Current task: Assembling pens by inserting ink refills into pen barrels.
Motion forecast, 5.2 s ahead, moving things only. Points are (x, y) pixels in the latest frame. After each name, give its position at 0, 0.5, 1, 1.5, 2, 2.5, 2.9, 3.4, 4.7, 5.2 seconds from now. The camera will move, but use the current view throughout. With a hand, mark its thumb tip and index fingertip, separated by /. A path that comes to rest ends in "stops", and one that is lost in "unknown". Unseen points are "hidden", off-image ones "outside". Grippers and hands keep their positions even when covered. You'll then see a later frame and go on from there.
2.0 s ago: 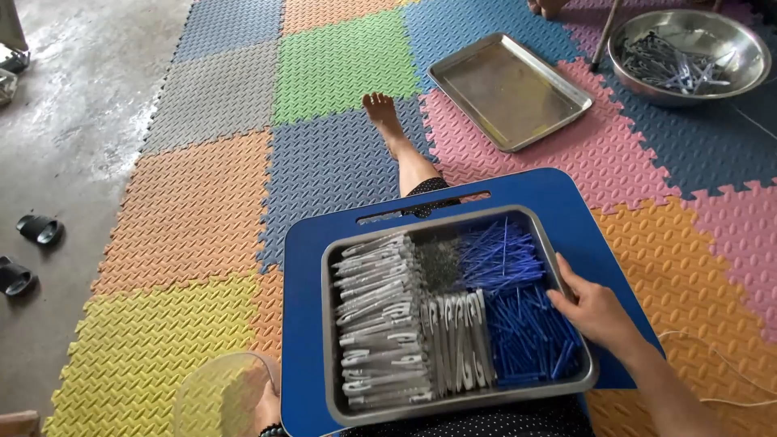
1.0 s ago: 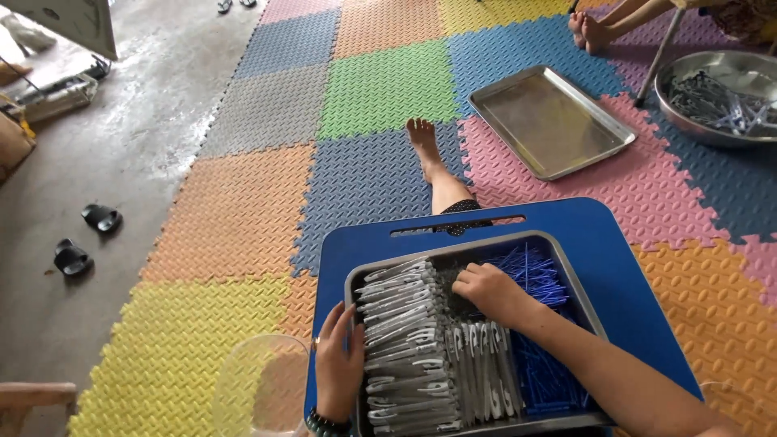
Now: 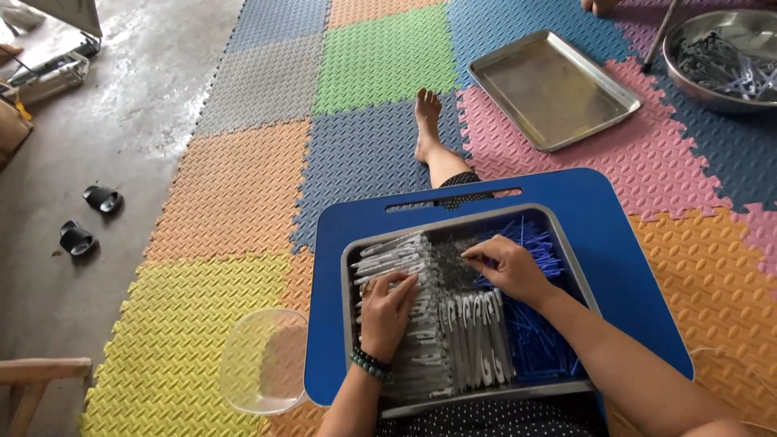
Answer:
left hand: (415, 287)/(416, 276) (416, 286)/(414, 281) (407, 288)/(408, 281) (411, 288)/(410, 282) (411, 265)/(410, 267) (408, 282)/(409, 269) (396, 277)/(399, 263) (395, 275)/(398, 263) (435, 296)/(440, 271) (445, 303)/(438, 263)
right hand: (470, 265)/(465, 257) (469, 268)/(465, 261) (471, 265)/(471, 260) (553, 256)/(555, 256) (557, 274)/(558, 277) (555, 267)/(558, 270) (554, 271)/(558, 275) (579, 269)/(580, 271) (472, 250)/(468, 249) (516, 215)/(521, 194)

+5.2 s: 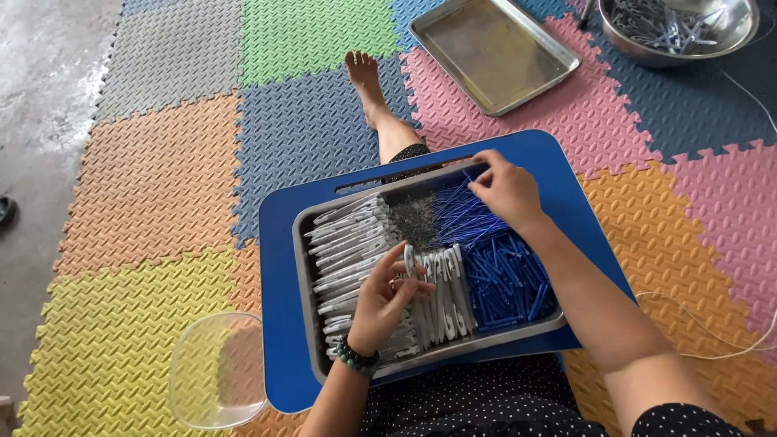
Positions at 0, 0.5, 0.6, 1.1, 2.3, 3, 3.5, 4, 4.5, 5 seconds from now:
white pen barrel: (409, 263) (425, 270) (424, 270) (402, 262) (422, 270) (421, 262) (421, 258) (421, 256) (421, 254) (183, 336)
thin blue ink refill: (469, 180) (437, 216) (435, 217) hidden hidden hidden hidden hidden hidden hidden
left hand: (410, 279)/(400, 239) (424, 291)/(421, 252) (423, 292)/(420, 252) (405, 278)/(391, 234) (420, 290)/(422, 259) (413, 280)/(418, 262) (411, 277)/(416, 261) (412, 277)/(415, 262) (408, 278)/(413, 263) (189, 357)/(183, 349)
right hand: (473, 185)/(476, 164) (443, 204)/(447, 168) (438, 209)/(441, 175) (470, 273)/(468, 264) (430, 239)/(427, 211) (439, 224)/(432, 218) (433, 230)/(428, 235) (433, 227)/(435, 238) (437, 224)/(431, 233) (438, 238)/(438, 234)

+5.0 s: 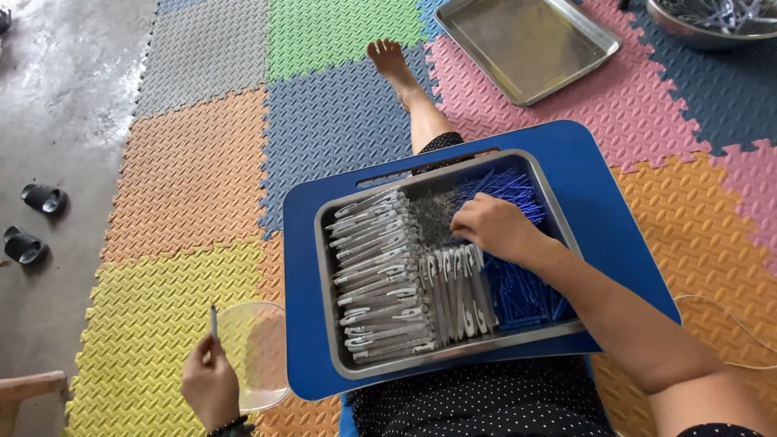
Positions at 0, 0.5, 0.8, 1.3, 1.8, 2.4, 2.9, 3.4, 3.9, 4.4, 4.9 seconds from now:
white pen barrel: (214, 325) (248, 352) (273, 372) stops
white pen barrel: hidden hidden hidden (415, 227) (434, 243) (434, 245) (438, 245) (436, 245) (433, 248) (410, 247) (407, 239)
left hand: (218, 345)/(214, 338) (320, 290)/(320, 274) (359, 274)/(366, 261) (410, 256)/(410, 230) (419, 271)/(425, 244) (417, 274)/(427, 249) (418, 276)/(428, 251) (417, 276)/(427, 250) (414, 275)/(425, 253) (404, 269)/(409, 244) (400, 267)/(402, 238)
right hand: (459, 234)/(459, 230) (444, 242)/(444, 239) (439, 248)/(444, 244) (446, 213)/(441, 202) (454, 216)/(454, 207) (451, 220)/(454, 213) (450, 228)/(452, 222) (450, 230)/(450, 227) (447, 229)/(447, 228) (486, 186)/(484, 184) (499, 198)/(503, 196)

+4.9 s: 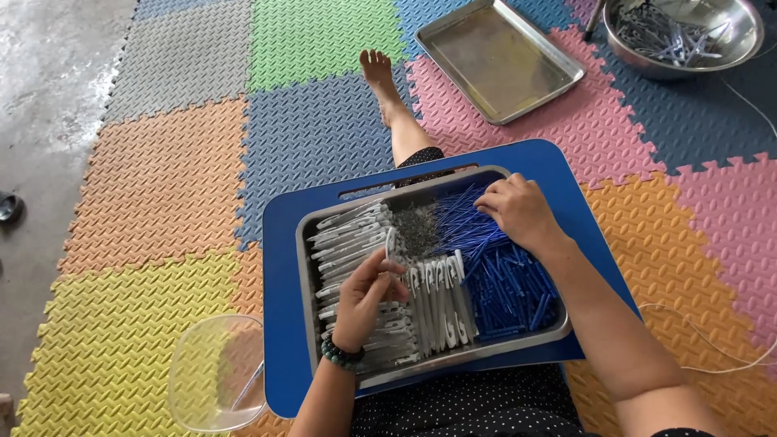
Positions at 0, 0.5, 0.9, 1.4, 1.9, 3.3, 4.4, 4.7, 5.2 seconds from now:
white pen barrel: (391, 246) (401, 250) (405, 250) (407, 255) (412, 258) (409, 260) (418, 260) (417, 260) (359, 261)
thin blue ink refill: hidden (464, 212) (443, 226) (444, 226) (430, 228) hidden hidden hidden hidden
left hand: (383, 274)/(386, 245) (390, 276)/(394, 248) (391, 279)/(399, 251) (392, 282)/(402, 256) (393, 284)/(405, 258) (395, 280)/(403, 258) (406, 276)/(407, 264) (405, 276)/(408, 265) (344, 269)/(349, 252)
right hand: (479, 207)/(482, 205) (485, 202)/(481, 204) (476, 215)/(473, 216) (477, 210)/(472, 214) (446, 208)/(435, 213) (447, 235)/(446, 231) (434, 245)/(432, 243) (434, 248)/(429, 243) (446, 228)/(444, 223)

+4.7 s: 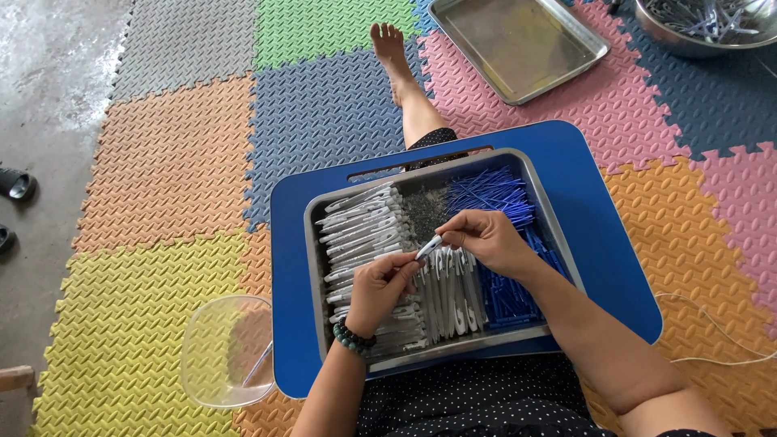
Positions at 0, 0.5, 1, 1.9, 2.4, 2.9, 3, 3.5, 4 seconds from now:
white pen barrel: (427, 248) (368, 247) (224, 332) (256, 320) stops
white pen barrel: hidden hidden hidden (448, 247) (453, 263) (437, 240) (437, 239) (442, 244) (440, 246)
left hand: (414, 264)/(417, 253) (353, 255)/(359, 239) (218, 346)/(211, 341) (439, 258)/(450, 250) (458, 288)/(451, 249) (433, 268)/(437, 243) stops
right hand: (444, 237)/(439, 232) (457, 216)/(455, 211) (470, 229)/(474, 225) (473, 247)/(471, 241) (456, 249)/(458, 237) (469, 216)/(468, 195) (466, 216)/(464, 201) (456, 223)/(456, 212) (451, 234)/(448, 225)

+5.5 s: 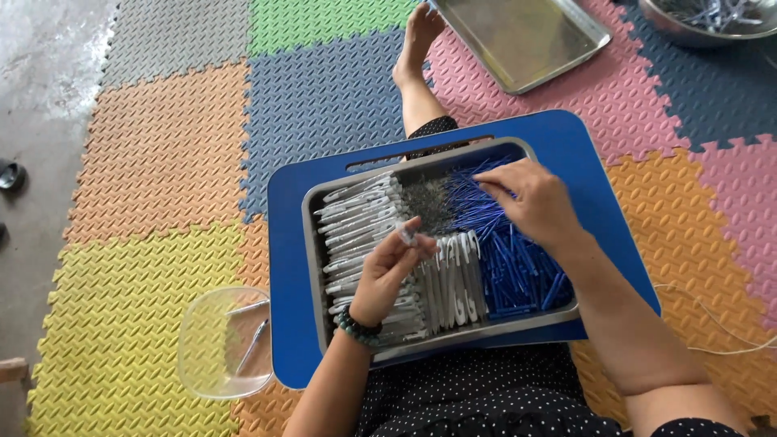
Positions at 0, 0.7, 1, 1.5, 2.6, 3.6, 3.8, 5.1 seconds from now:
white pen barrel: (408, 239) (422, 226) (427, 230) (443, 246) (440, 238) stops
thin blue ink refill: hidden (487, 191) (475, 202) (480, 203) hidden hidden hidden hidden
left hand: (414, 250)/(417, 218) (415, 251)/(417, 220) (417, 253)/(422, 223) (427, 268)/(438, 239) (423, 257)/(433, 238) stops
right hand: (485, 189)/(479, 179) (509, 191)/(507, 189) (510, 194)/(505, 195) (504, 181)/(511, 164) (469, 225)/(462, 217) (473, 202)/(465, 192) (473, 203)/(465, 195) (458, 214)/(456, 222)

